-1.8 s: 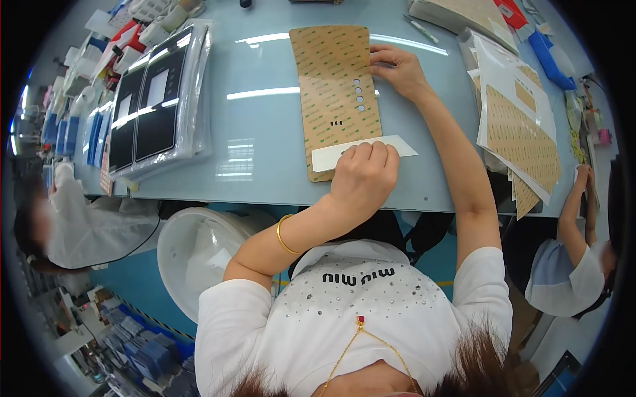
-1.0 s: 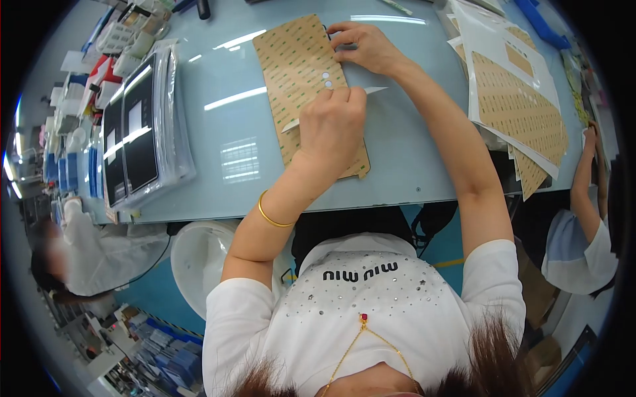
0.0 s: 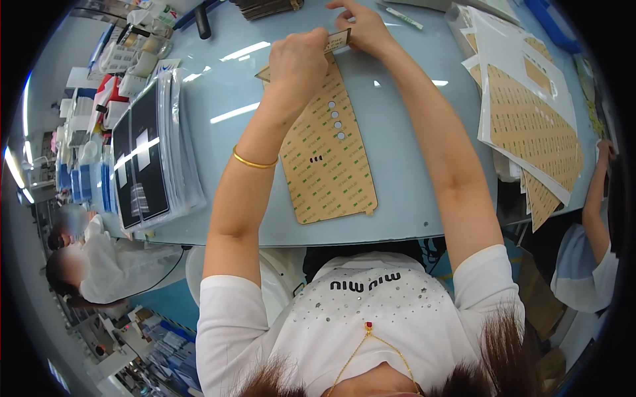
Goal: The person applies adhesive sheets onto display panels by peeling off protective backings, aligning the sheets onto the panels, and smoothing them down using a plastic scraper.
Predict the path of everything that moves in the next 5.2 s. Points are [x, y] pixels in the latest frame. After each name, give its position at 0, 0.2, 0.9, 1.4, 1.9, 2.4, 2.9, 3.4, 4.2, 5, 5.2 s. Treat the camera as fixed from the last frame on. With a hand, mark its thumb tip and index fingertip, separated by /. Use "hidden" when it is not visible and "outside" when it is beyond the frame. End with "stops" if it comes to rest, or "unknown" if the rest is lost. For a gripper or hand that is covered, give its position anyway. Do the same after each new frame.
tan adhesive sheet with green print: [323, 137] [320, 131] [318, 135] [318, 135] [318, 135] [319, 133] [287, 150] [316, 137] [322, 191] [337, 193] [339, 193]
white plastic scraper: [306, 55] [296, 38] [266, 57] [313, 161] [288, 132] [244, 237] [376, 52] [377, 38] stops
left hand: [319, 44]/[319, 45] [305, 29]/[305, 30] [265, 67]/[266, 62] [318, 170]/[320, 163] [291, 150]/[295, 139] [255, 247]/[249, 238] [363, 178]/[323, 136] [369, 258]/[358, 221] [256, 210]/[222, 189] unknown
right hand: [335, 26]/[327, 9] [337, 17]/outside [339, 19]/[335, 3] [336, 21]/[331, 11] [338, 19]/[331, 11] [298, 59]/[290, 48] [375, 76]/[362, 63] [298, 60]/[296, 47] [390, 128]/[390, 108] [384, 167]/[365, 153] [382, 165]/[365, 153]

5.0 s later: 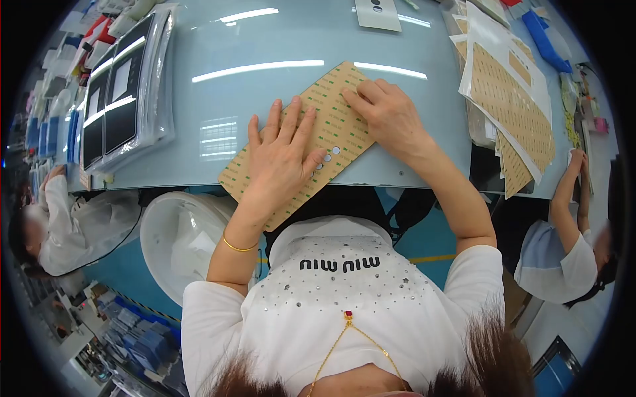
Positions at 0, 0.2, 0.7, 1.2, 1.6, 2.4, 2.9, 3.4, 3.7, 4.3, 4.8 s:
black display panel with tan window: hidden hidden hidden hidden hidden hidden [275, 98] [266, 181] [261, 183] [266, 193] [261, 202]
right hand: [366, 110]/[350, 93] [365, 109]/[350, 93] [360, 107]/[344, 92] [358, 106]/[343, 91] [359, 104]/[344, 92] [366, 105]/[352, 95] [391, 71]/[364, 50] [307, 146]/[306, 105] [298, 145]/[318, 114] [295, 140]/[301, 115] [285, 154]/[286, 128]

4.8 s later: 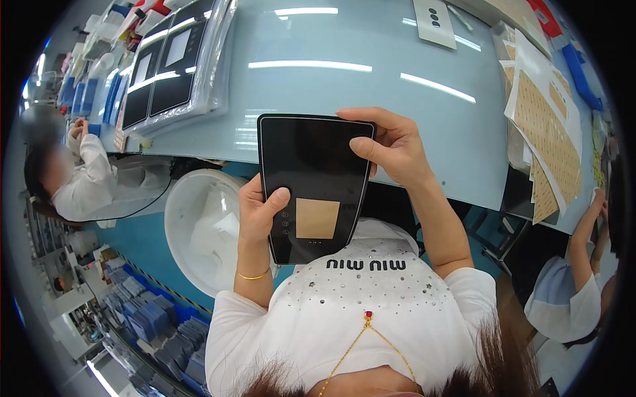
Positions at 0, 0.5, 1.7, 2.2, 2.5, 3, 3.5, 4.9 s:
black display panel with tan window: [315, 185] [303, 187] [309, 239] [309, 249] [306, 250] [274, 231] [211, 113] outside
left hand: [285, 186]/[287, 177] [273, 189]/[274, 174] [292, 228]/[284, 224] [297, 238]/[290, 232] [283, 235]/[278, 224] [251, 214]/[238, 203] [99, 107]/[107, 85] [301, 1]/outside
right hand: [348, 142]/[353, 117] [342, 153]/[339, 116] [347, 230]/[335, 216] [346, 237]/[336, 229] [376, 231]/[380, 218] [320, 240]/[319, 200] [374, 98]/[359, 96] [408, 55]/[404, 53]

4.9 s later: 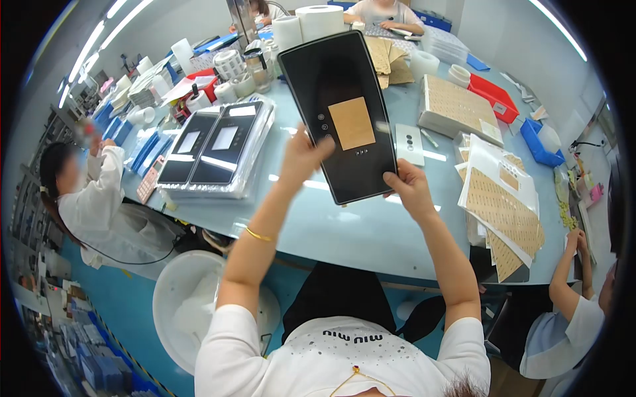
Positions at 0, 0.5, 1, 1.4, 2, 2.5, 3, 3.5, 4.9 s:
tan adhesive sheet with green print: hidden hidden [324, 144] [349, 60] [364, 56] stops
black display panel with tan window: [342, 114] [327, 124] hidden hidden hidden hidden hidden hidden hidden
black display panel: [227, 142] [227, 142] [227, 142] [227, 142] [227, 142] [227, 142] [226, 143] [224, 144] [150, 73]
black display panel: [189, 146] [189, 146] [189, 146] [189, 146] [189, 146] [189, 146] [189, 147] [187, 148] [183, 127]
clear plastic film: hidden hidden hidden hidden hidden hidden [210, 144] [210, 146] [165, 101]
left hand: [328, 135]/[320, 120] [314, 144]/[320, 142] [276, 134]/[297, 127] [280, 138]/[292, 133] [309, 143]/[315, 140] [264, 167]/[267, 160] [217, 189]/[218, 178] [218, 189]/[220, 180] [84, 106]/[81, 105]
right hand: [386, 173]/[383, 172] [366, 162]/[344, 170] [351, 170]/[347, 167] [376, 77]/[374, 67] [372, 79]/[342, 44] [512, 238]/[461, 139] [511, 252]/[495, 170] [479, 271]/[467, 170] [353, 153]/[347, 130]

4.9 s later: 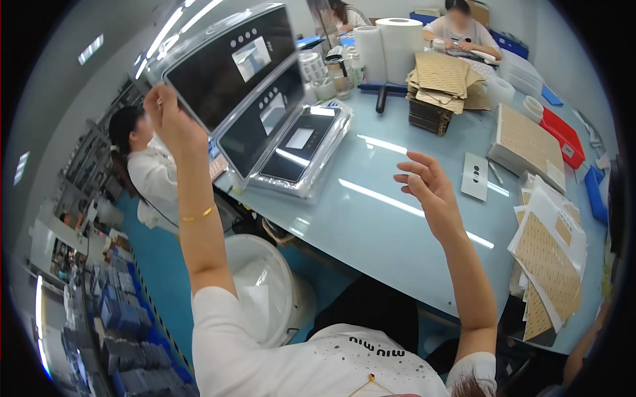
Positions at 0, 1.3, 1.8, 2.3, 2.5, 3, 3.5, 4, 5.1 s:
black display panel: [231, 67] [371, 205] hidden hidden hidden [376, 190] [366, 199] [363, 206] [374, 199]
black display panel: [260, 121] [416, 240] [437, 225] [428, 224] [426, 225] [412, 231] [406, 243] [403, 246] [420, 234]
clear plastic film: [243, 97] [393, 224] [432, 253] [425, 246] [425, 248] [393, 212] [388, 221] [384, 233] [138, 327]
left hand: [164, 89]/[161, 88] [183, 274]/[210, 182] unknown
right hand: [414, 177]/[413, 152] [467, 193]/[465, 186] [470, 186]/[466, 181] [468, 185]/[465, 179] [467, 185]/[464, 178] [465, 192]/[465, 183] [447, 203]/[447, 203] [380, 271]/[380, 268] [398, 171]/[400, 151]

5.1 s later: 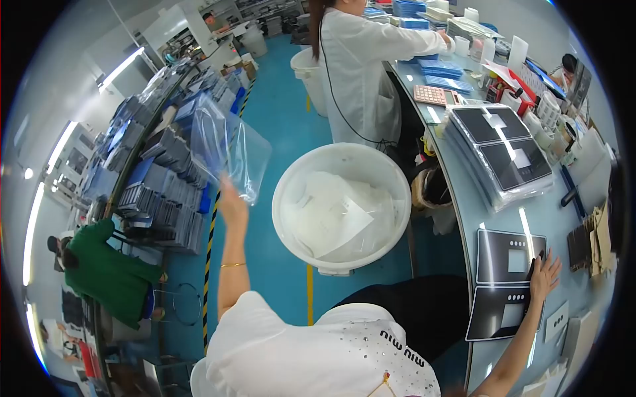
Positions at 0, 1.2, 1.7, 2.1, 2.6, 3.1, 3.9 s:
white plastic scraper: [556, 322] [556, 322] [556, 322] [556, 322] [556, 322] [559, 329] [559, 334]
black display panel: [511, 257] [504, 257] [522, 292] [519, 337] [532, 326] [541, 328] [541, 328]
black display panel: [502, 313] [505, 314] [486, 317] [511, 256] [534, 261] [522, 241] [522, 246]
left hand: [239, 188]/[234, 178] [471, 346]/[461, 355] [486, 271]/[487, 274] [541, 216]/[544, 205] [496, 322]/[523, 309] [481, 317]/[510, 294] [526, 391]/[524, 387]
right hand: [539, 260]/[552, 250] [534, 241]/[540, 230] [535, 313]/[535, 320] [513, 371]/[516, 370] [523, 349]/[533, 346] [535, 335]/[546, 333] outside

